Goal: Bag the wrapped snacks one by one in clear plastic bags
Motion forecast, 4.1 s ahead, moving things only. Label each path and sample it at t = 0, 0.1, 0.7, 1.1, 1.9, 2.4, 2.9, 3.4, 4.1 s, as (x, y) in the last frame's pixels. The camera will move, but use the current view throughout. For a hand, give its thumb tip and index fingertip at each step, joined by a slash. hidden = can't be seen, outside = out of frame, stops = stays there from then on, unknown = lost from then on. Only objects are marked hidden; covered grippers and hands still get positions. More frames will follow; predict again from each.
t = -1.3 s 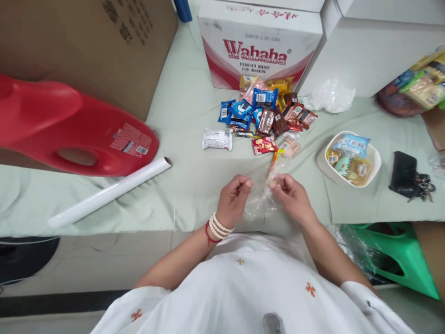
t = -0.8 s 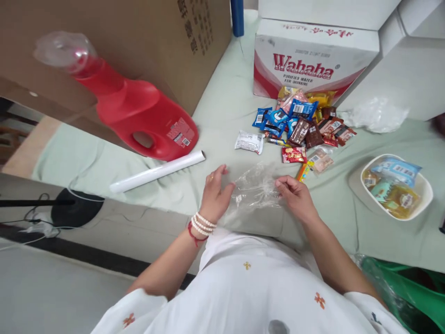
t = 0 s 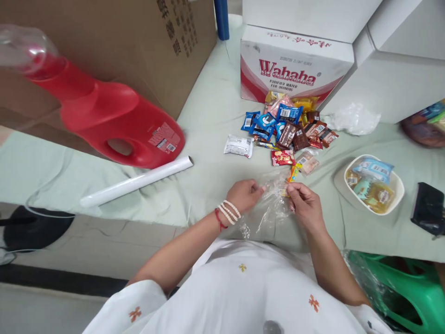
clear plastic bag: (270, 204) (269, 204) (260, 200) (266, 198) (271, 200) (253, 202) (253, 202) (244, 197) (231, 197)
white wrapped snack packet: (238, 146) (238, 146) (238, 146) (238, 146) (238, 146) (255, 183) (253, 202) stops
left hand: (263, 184)/(256, 192) (257, 181)/(252, 191) (233, 191)/(236, 185) (234, 204)/(232, 179) (234, 230)/(244, 194) (227, 223)/(238, 186) (216, 234)/(233, 215) (213, 195)/(208, 188) (242, 199)/(249, 195)
right hand: (290, 187)/(287, 189) (295, 187)/(292, 190) (290, 192)/(292, 199) (308, 192)/(309, 203) (252, 153)/(249, 137) (260, 195)/(250, 174) (286, 242)/(279, 225) (283, 180)/(280, 180) (258, 195)/(246, 192)

